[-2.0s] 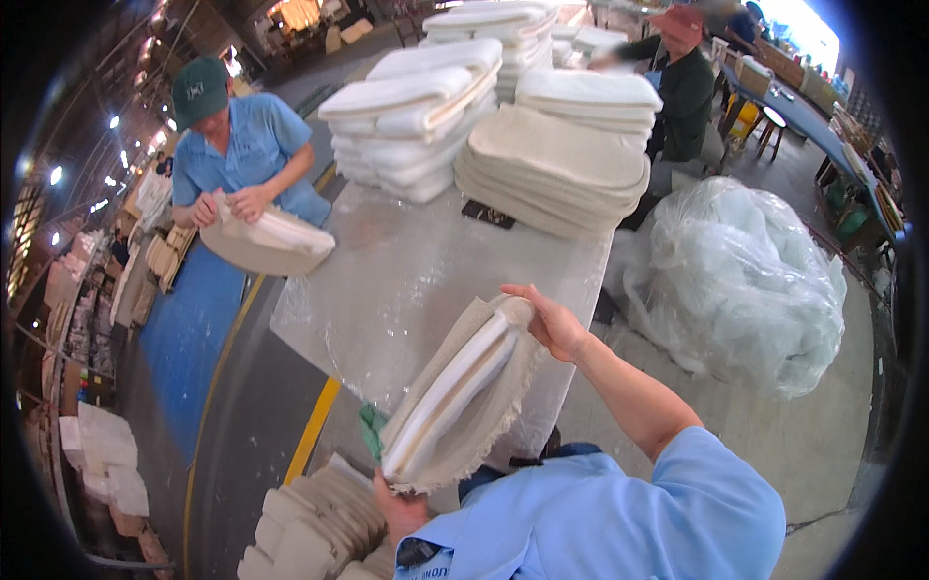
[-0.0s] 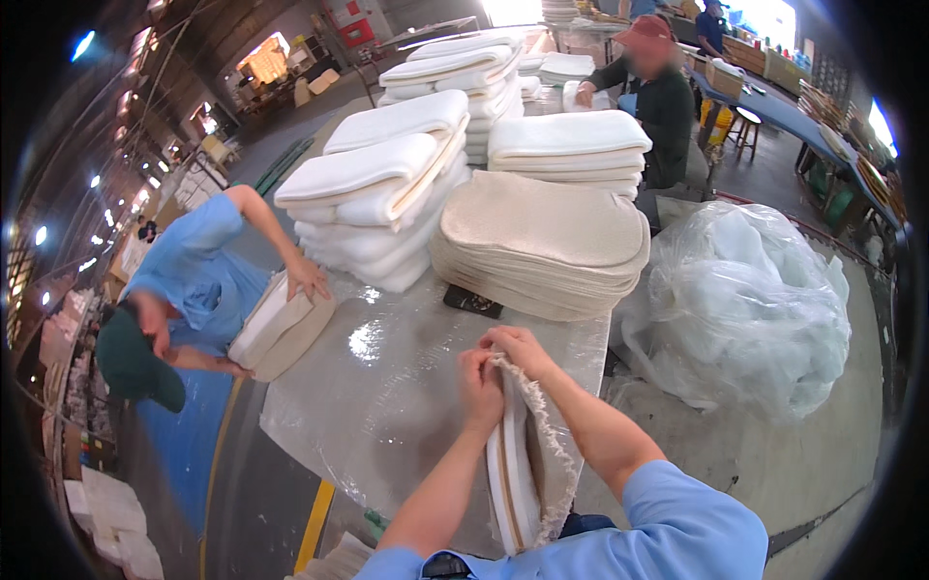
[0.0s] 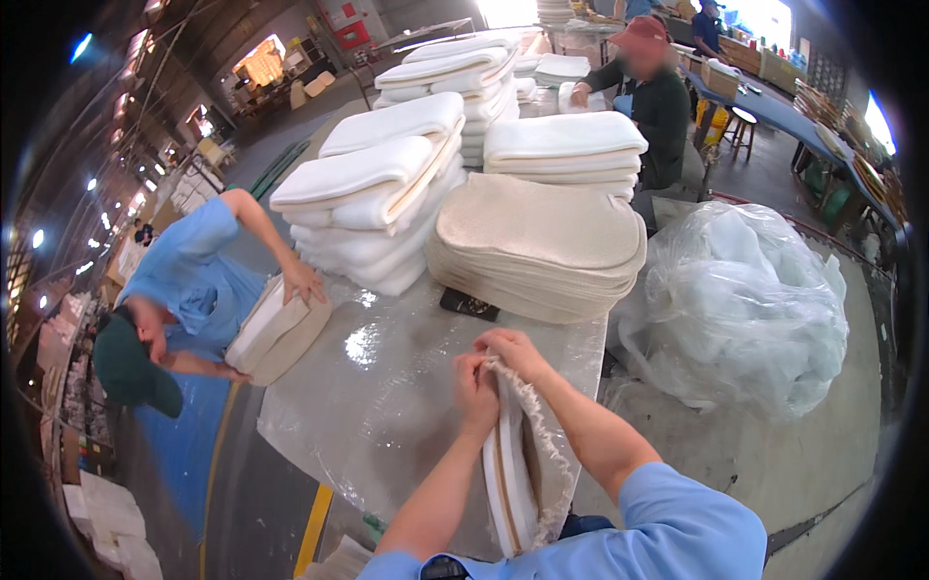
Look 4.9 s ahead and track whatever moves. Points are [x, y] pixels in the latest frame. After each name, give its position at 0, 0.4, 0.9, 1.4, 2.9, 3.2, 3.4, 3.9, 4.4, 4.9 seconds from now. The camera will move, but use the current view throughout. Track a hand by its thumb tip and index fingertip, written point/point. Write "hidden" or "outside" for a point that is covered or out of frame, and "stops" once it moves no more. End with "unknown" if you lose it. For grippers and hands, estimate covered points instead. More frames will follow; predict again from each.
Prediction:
beige fabric cushion cover with white padding: [524, 458] [523, 452] [512, 445] [475, 454] [517, 442] [521, 447] [508, 455] [514, 487] [518, 505] [516, 506]
left hand: [491, 363]/[490, 360] [486, 361]/[486, 363] [472, 367]/[474, 365] [417, 383]/[417, 381] [557, 483]/[556, 468] [466, 478]/[450, 470] [474, 480]/[467, 470] [470, 542]/[454, 505] [490, 538]/[488, 513] [506, 521]/[498, 498]
right hand: [489, 333]/[482, 342] [478, 340]/[475, 343] [491, 318]/[471, 340] [481, 437]/[464, 451] [555, 436]/[536, 442] [538, 451]/[545, 433] [536, 455]/[536, 442] [590, 450]/[587, 434] [559, 478]/[563, 462] [519, 522]/[516, 493]

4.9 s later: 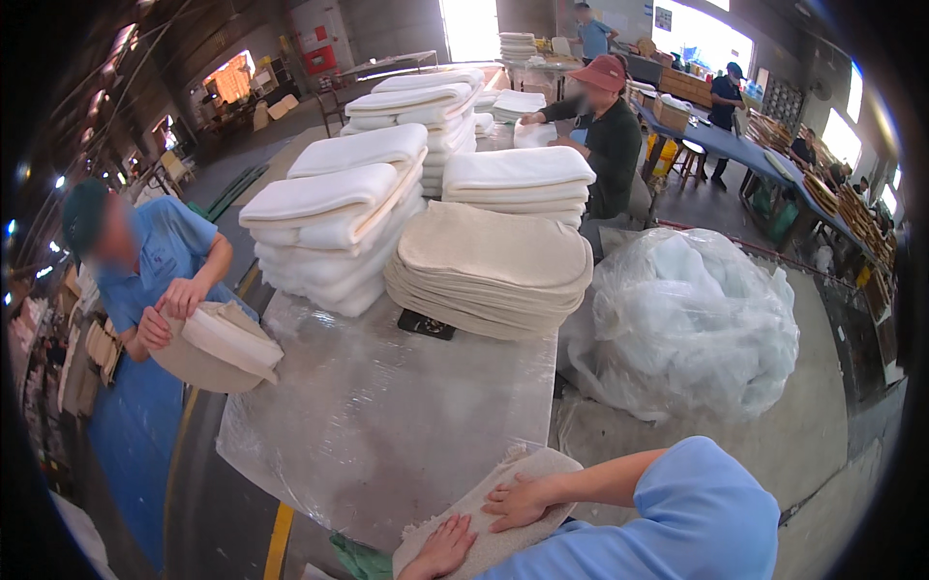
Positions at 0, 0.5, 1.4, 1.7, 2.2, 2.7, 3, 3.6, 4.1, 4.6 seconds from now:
beige fabric cushion cover with white padding: [486, 519] [493, 519] [440, 452] [459, 445] [457, 477] [450, 479] [442, 483] [451, 475] [455, 471] [458, 471]
left hand: [478, 534]/[467, 514] [449, 551]/[442, 535] [347, 477]/[338, 453] [411, 450]/[388, 435] [447, 482]/[423, 450] [479, 518]/[456, 478] [466, 516]/[467, 490] [463, 499]/[459, 472] [438, 481]/[422, 453] [457, 427]/[453, 404]
right hand: [492, 532]/[484, 507] [475, 551]/[461, 531] [552, 460]/[547, 446] [535, 517]/[528, 495] [503, 487]/[505, 479] [494, 483]/[490, 481] [483, 515]/[480, 503] [455, 503]/[445, 483] [459, 496]/[450, 477] [462, 494]/[452, 475]

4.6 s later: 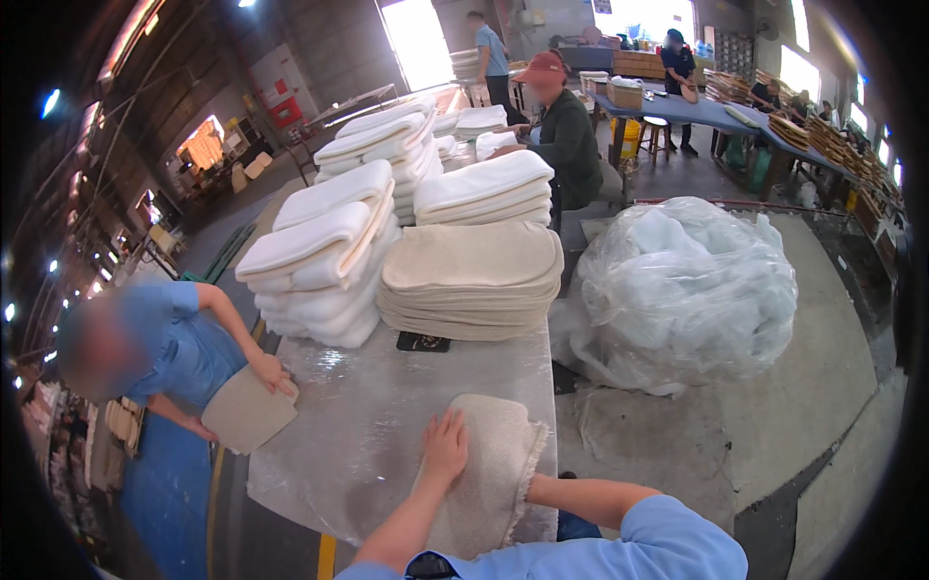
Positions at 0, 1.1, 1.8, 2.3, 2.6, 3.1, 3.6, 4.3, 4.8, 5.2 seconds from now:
left hand: [469, 429]/[462, 410] [466, 486]/[457, 459] [428, 531]/[401, 517] [412, 527]/[398, 515] [414, 519]/[402, 507] [449, 512]/[431, 488] [481, 466]/[463, 441] [487, 413]/[479, 392] stops
right hand: [487, 496]/[476, 479] [489, 495]/[477, 477] [505, 506]/[490, 490] unknown

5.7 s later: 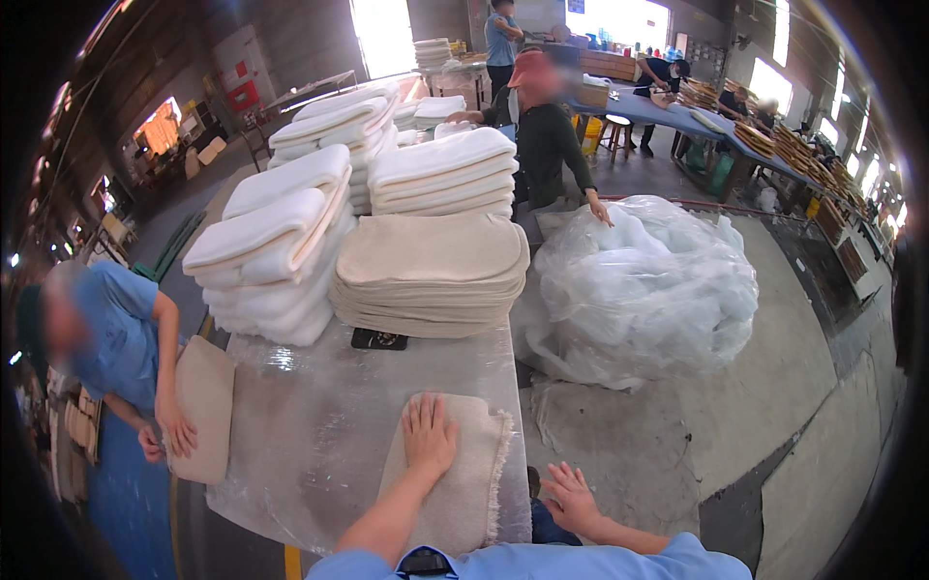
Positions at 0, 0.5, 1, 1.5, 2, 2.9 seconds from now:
beige fabric cushion cover with white padding: [444, 473] [436, 486] stops
left hand: [455, 423]/[438, 396] [471, 533]/[452, 502] [392, 558]/[372, 550] [387, 548]/[369, 538] [418, 552]/[383, 538] [421, 550]/[386, 537]
right hand: [543, 502]/[540, 481] [439, 457]/[428, 426] [418, 494]/[404, 457] [433, 576]/[410, 558] [427, 463]/[414, 433] [431, 466]/[417, 434]

